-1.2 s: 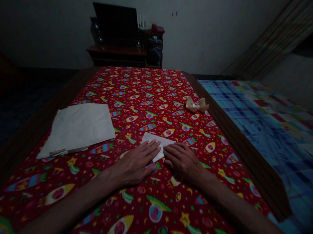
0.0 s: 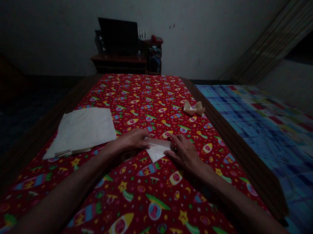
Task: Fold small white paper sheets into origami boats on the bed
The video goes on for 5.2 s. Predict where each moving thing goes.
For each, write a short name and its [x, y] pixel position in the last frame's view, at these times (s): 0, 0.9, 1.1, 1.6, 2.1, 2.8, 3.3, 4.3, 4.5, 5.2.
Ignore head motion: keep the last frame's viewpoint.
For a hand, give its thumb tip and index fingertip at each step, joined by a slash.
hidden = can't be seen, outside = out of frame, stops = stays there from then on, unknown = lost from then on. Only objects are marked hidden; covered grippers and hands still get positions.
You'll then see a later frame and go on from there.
small folded white paper: [157, 148] [152, 144] [152, 143] [152, 141] [153, 140] [152, 139] [152, 141] [148, 139] [148, 136] [150, 133]
left hand: [148, 146]/[146, 144] [141, 150]/[144, 148] [141, 149]/[142, 150] [141, 143]/[139, 146] [143, 146]/[151, 140] [156, 162]/[158, 147] [136, 159]/[141, 147] [133, 145]/[138, 138] [139, 143]/[140, 133] [153, 138]/[152, 131]
right hand: [167, 152]/[169, 136] [166, 149]/[162, 148] [166, 150]/[164, 149] [164, 141]/[167, 146] [164, 141]/[168, 146] [162, 157]/[154, 147] [170, 158]/[163, 148] [157, 146]/[155, 146] [157, 143]/[154, 140] [156, 143]/[155, 145]

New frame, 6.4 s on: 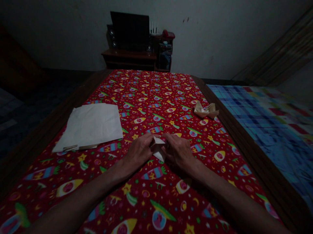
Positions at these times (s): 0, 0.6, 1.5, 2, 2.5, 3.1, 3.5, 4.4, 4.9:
left hand: [156, 144]/[160, 141] [152, 144]/[159, 135] [154, 158]/[158, 155] [154, 158]/[154, 159] [155, 160]/[157, 159] [153, 156]/[154, 155] [152, 151]/[149, 150] [149, 146]/[147, 149] [151, 149]/[156, 142]
right hand: [165, 145]/[164, 141] [167, 146]/[166, 146] [166, 152]/[162, 148] [165, 156]/[162, 154] [165, 157]/[160, 154] [165, 157]/[161, 154] [165, 148]/[168, 154] [168, 149]/[171, 152] [169, 148]/[172, 151]

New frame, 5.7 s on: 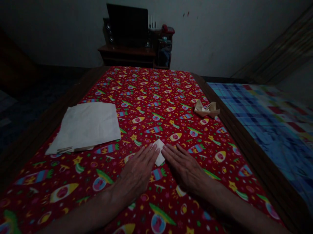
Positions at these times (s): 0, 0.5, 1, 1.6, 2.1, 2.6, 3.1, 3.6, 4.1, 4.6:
small folded white paper: [159, 151] [158, 153] [159, 151] [155, 153] [162, 147] [155, 155] [156, 154] [155, 154] [154, 150] [153, 149]
left hand: [146, 168]/[160, 152] [144, 161]/[152, 151] [156, 148]/[155, 143] [157, 141]/[151, 152] [159, 142]/[157, 142] [152, 149]/[152, 146] [150, 165]/[158, 165] [154, 167]/[154, 160] [149, 159]/[148, 161] [146, 152]/[142, 156]
right hand: [175, 166]/[162, 153] [174, 168]/[166, 156] [168, 157]/[166, 156] [154, 163]/[159, 154] [164, 141]/[160, 148] [163, 153]/[162, 153] [164, 155]/[161, 153] [166, 161]/[159, 157] [162, 157]/[160, 157] [160, 149]/[164, 152]

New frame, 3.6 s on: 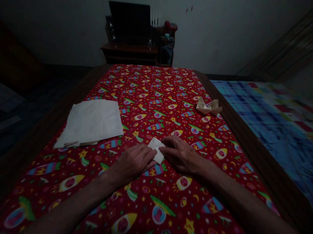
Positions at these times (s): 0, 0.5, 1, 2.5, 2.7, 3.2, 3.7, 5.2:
small folded white paper: [156, 150] [155, 146] [154, 145] [155, 144] [156, 143] [153, 141] [154, 144] [153, 140]
left hand: [155, 162]/[155, 155] [151, 154]/[150, 156] [147, 148]/[144, 151] [152, 162]/[160, 148] [150, 162]/[159, 149] [152, 161]/[157, 150] [140, 158]/[149, 148] [154, 141]/[157, 134]
right hand: [167, 157]/[160, 153] [163, 152]/[161, 153] [162, 145]/[165, 148] [162, 143]/[164, 146] [162, 143]/[164, 145] [159, 154]/[153, 146] [169, 164]/[162, 149] [160, 141]/[162, 145]

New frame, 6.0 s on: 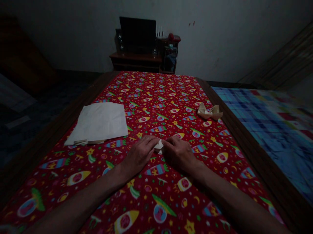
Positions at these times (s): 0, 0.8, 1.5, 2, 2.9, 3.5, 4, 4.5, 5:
left hand: [154, 147]/[162, 142] [157, 166]/[165, 156] [154, 165]/[163, 155] [154, 143]/[153, 142] [164, 143]/[164, 144] [163, 144]/[164, 146] [157, 141]/[159, 144] [151, 146]/[154, 146] [154, 148]/[156, 150]
right hand: [167, 148]/[163, 144] [168, 153]/[161, 148] [170, 157]/[161, 151] [166, 152]/[163, 151] [168, 144]/[165, 146] [168, 147]/[165, 149] [171, 145]/[168, 146] [176, 148]/[172, 148] [173, 150]/[170, 149]

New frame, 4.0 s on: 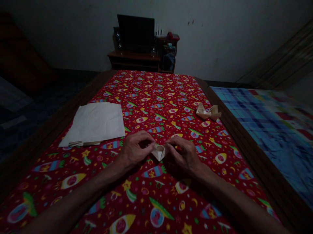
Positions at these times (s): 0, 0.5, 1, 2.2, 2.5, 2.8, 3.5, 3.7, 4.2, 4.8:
left hand: [155, 143]/[156, 145] [148, 147]/[151, 148] [152, 149]/[153, 151] [152, 150]/[156, 150] [152, 150]/[156, 150] [152, 148]/[156, 149] [151, 147]/[154, 147] [151, 147]/[155, 147] [152, 149]/[151, 150] [151, 150]/[154, 151]
right hand: [168, 146]/[165, 147] [173, 149]/[170, 149] [171, 151]/[168, 150] [164, 149]/[164, 153] [160, 149]/[164, 152] [156, 148]/[162, 149] [164, 146]/[161, 145] [166, 145]/[164, 146] [164, 150]/[164, 151] [166, 154]/[165, 143]

